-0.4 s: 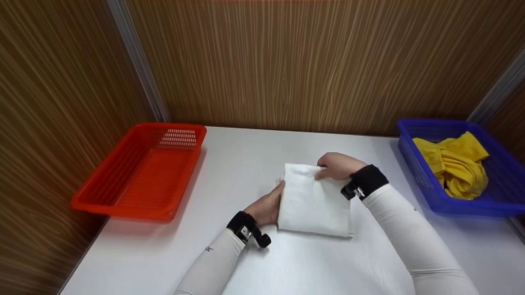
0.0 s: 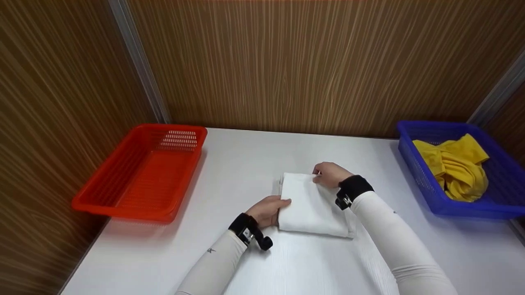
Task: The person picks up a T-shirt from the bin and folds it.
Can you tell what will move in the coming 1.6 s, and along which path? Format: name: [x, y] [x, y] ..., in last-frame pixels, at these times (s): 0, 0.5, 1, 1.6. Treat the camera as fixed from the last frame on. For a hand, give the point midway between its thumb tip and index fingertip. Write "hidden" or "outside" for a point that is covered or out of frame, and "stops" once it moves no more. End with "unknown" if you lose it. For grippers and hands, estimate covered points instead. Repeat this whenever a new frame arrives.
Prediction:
left hand: [299, 200] [298, 197] [306, 213] unknown
right hand: [319, 177] [335, 172] [324, 209] unknown

